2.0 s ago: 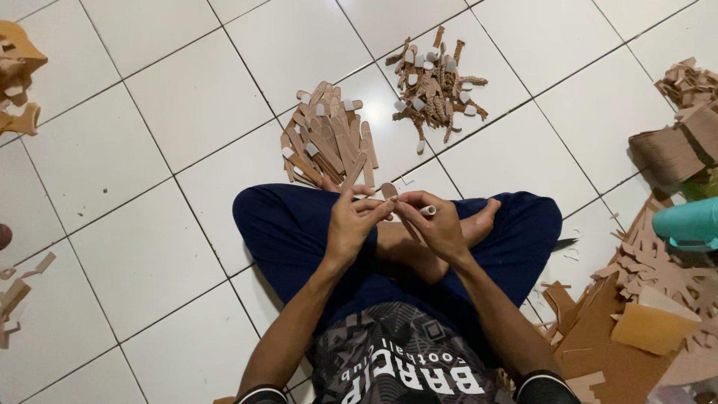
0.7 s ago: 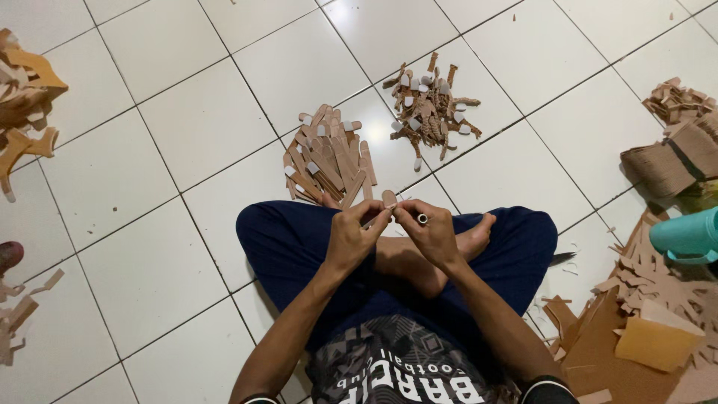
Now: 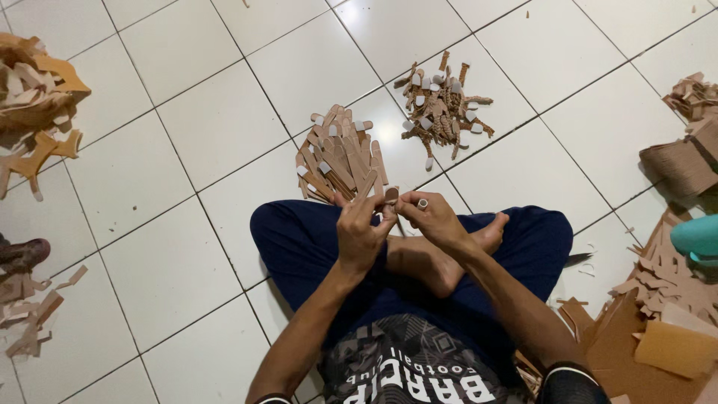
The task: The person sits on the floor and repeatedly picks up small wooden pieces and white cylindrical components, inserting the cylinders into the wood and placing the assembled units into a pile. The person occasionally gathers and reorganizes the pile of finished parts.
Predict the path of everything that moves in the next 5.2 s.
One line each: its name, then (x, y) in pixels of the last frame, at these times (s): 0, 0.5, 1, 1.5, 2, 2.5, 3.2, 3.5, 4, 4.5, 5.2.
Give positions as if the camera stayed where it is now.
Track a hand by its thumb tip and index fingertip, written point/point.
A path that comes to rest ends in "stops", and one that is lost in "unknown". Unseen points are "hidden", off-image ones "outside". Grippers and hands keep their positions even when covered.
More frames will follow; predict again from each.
brown strap piece with rounded end: (392, 208) (397, 204) (391, 197) (379, 194) (394, 202) (398, 202) (391, 198) (392, 201) (394, 208) (390, 201) (387, 197)
small white cylindrical tube: (422, 204) (430, 208) (417, 216) (463, 190) (423, 207) (424, 211) (422, 207) (423, 204) (416, 204) (423, 203) (414, 210)
left hand: (391, 205)/(382, 197) (391, 211)/(392, 206) (387, 202)/(387, 201) (374, 197)/(373, 197) (390, 207)/(384, 208) (394, 206)/(396, 206) (386, 203)/(388, 197) (388, 208)/(391, 202) (392, 209)/(384, 202) (389, 211)/(390, 206) (385, 201)/(383, 200)
right hand: (399, 204)/(395, 209) (403, 206)/(400, 199) (402, 206)/(401, 198) (441, 176)/(446, 168) (400, 206)/(398, 202) (401, 201)/(398, 199) (395, 210)/(394, 203) (398, 207)/(398, 204) (398, 207)/(397, 210) (398, 206)/(397, 201) (397, 203)/(396, 196)

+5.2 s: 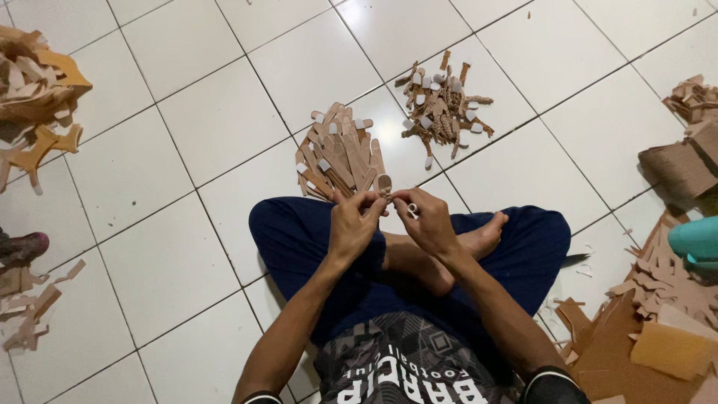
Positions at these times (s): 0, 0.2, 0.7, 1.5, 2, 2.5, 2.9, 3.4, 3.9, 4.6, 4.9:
small white cylindrical tube: (413, 209) (417, 204) (418, 207) (423, 211) (417, 200) (425, 204) (414, 209) (417, 204) (421, 205) stops

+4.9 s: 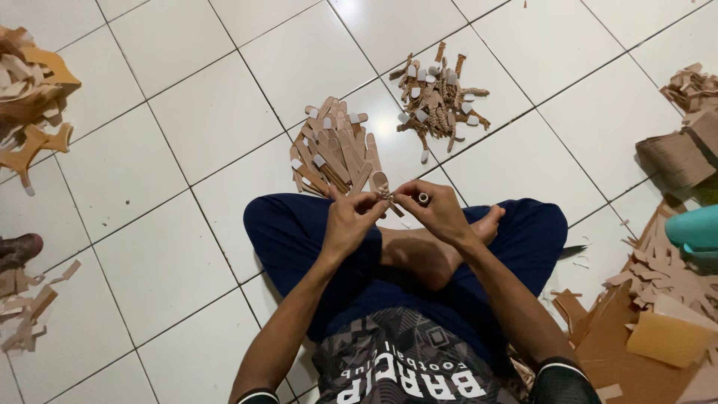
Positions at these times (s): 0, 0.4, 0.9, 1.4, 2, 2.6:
brown strap piece with rounded end: (385, 193) (392, 184) (397, 186) (385, 184) (390, 185) (399, 179)
left hand: (386, 203)/(383, 200) (388, 191)/(387, 189) (391, 202)/(392, 201) (384, 194)/(385, 195) (391, 193)/(389, 199) (397, 194)/(401, 188)

